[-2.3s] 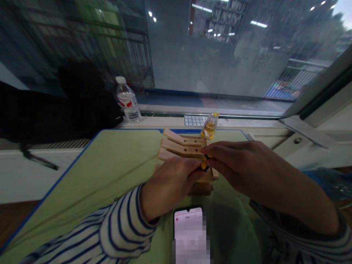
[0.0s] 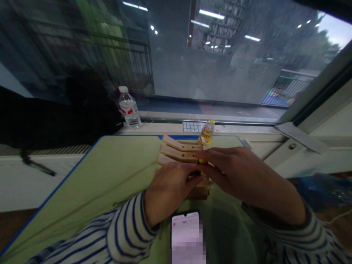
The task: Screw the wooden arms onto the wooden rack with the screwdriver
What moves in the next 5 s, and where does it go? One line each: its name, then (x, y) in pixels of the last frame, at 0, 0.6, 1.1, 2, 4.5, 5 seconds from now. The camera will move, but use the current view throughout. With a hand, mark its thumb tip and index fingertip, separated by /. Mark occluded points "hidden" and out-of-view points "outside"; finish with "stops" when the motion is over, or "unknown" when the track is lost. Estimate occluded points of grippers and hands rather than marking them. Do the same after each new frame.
yellow and black screwdriver: (200, 164) (201, 168) (204, 165) (199, 170) (189, 168) (224, 157)
left hand: (205, 177)/(204, 177) (202, 178)/(201, 178) (203, 177)/(201, 178) (186, 185)/(195, 179) unknown
right hand: (203, 168)/(198, 164) (204, 171)/(196, 168) (204, 170)/(194, 162) (208, 171)/(199, 173) (207, 165)/(203, 165) (237, 158)/(231, 147)

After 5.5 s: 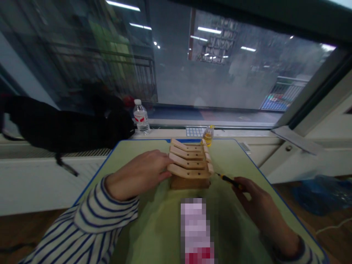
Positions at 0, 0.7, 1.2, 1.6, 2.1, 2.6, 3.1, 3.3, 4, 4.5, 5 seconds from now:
yellow and black screwdriver: (230, 181) (228, 190) (221, 191) (221, 191) (221, 191) (221, 191) (221, 191) (221, 191) (221, 191) hidden hidden
small metal screw: hidden hidden (145, 191) (149, 191) (155, 191) (162, 191) hidden hidden hidden hidden hidden
left hand: (174, 171)/(176, 167) (130, 180)/(134, 179) (142, 194)/(143, 192) (143, 192)/(144, 194) (143, 195)/(145, 199) (161, 191)/(162, 197) (168, 195)/(169, 204) unknown
right hand: (237, 188)/(234, 182) (236, 202)/(232, 192) (214, 204)/(209, 195) (190, 197)/(187, 193) (175, 196)/(172, 195) (173, 201)/(170, 198) (167, 204)/(165, 200) (182, 192)/(176, 188) unknown

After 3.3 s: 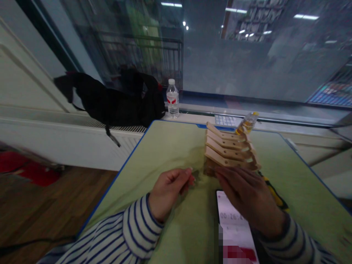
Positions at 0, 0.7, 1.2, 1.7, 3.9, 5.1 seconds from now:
small metal screw: hidden hidden hidden hidden (251, 160) (226, 163)

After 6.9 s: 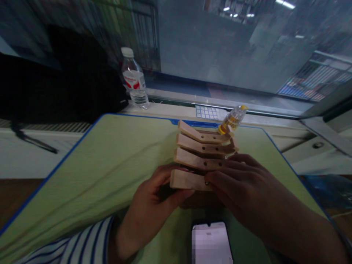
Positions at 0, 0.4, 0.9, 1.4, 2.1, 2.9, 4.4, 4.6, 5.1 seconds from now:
yellow and black screwdriver: hidden (252, 194) (252, 194) (247, 191) (346, 176) (239, 157) (230, 157) stops
left hand: (191, 189)/(188, 173) (191, 188)/(188, 172) (185, 184)/(176, 163) (180, 179)/(171, 154) (181, 172)/(184, 148) (178, 178)/(184, 155) stops
right hand: (215, 190)/(209, 192) (227, 177)/(220, 175) (279, 204)/(273, 188) (249, 204)/(247, 194) (348, 188)/(348, 169) (240, 167)/(239, 141) (232, 169)/(228, 145) (232, 170)/(227, 145) (232, 167)/(228, 150)

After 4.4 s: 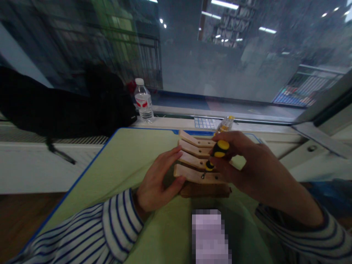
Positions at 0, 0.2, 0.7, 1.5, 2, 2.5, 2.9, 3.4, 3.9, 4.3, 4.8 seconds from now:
right hand: (216, 160)/(212, 143) (215, 160)/(211, 143) (215, 158)/(212, 146) (214, 159)/(214, 145) (213, 162)/(215, 148) (215, 165)/(207, 147) (218, 165)/(208, 149) (214, 168)/(210, 152) (218, 166)/(207, 147) (214, 167)/(213, 152) (218, 171)/(205, 149)

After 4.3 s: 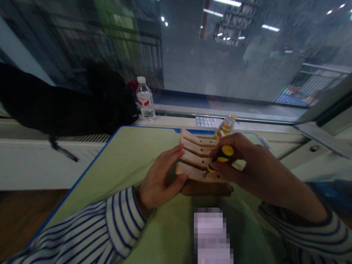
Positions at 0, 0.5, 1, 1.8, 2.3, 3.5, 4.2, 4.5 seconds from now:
right hand: (216, 165)/(215, 150) (220, 169)/(207, 147) (216, 164)/(213, 151) (221, 166)/(209, 147) (215, 167)/(216, 153) (218, 165)/(214, 151) (222, 167)/(207, 147) (221, 164)/(212, 149)

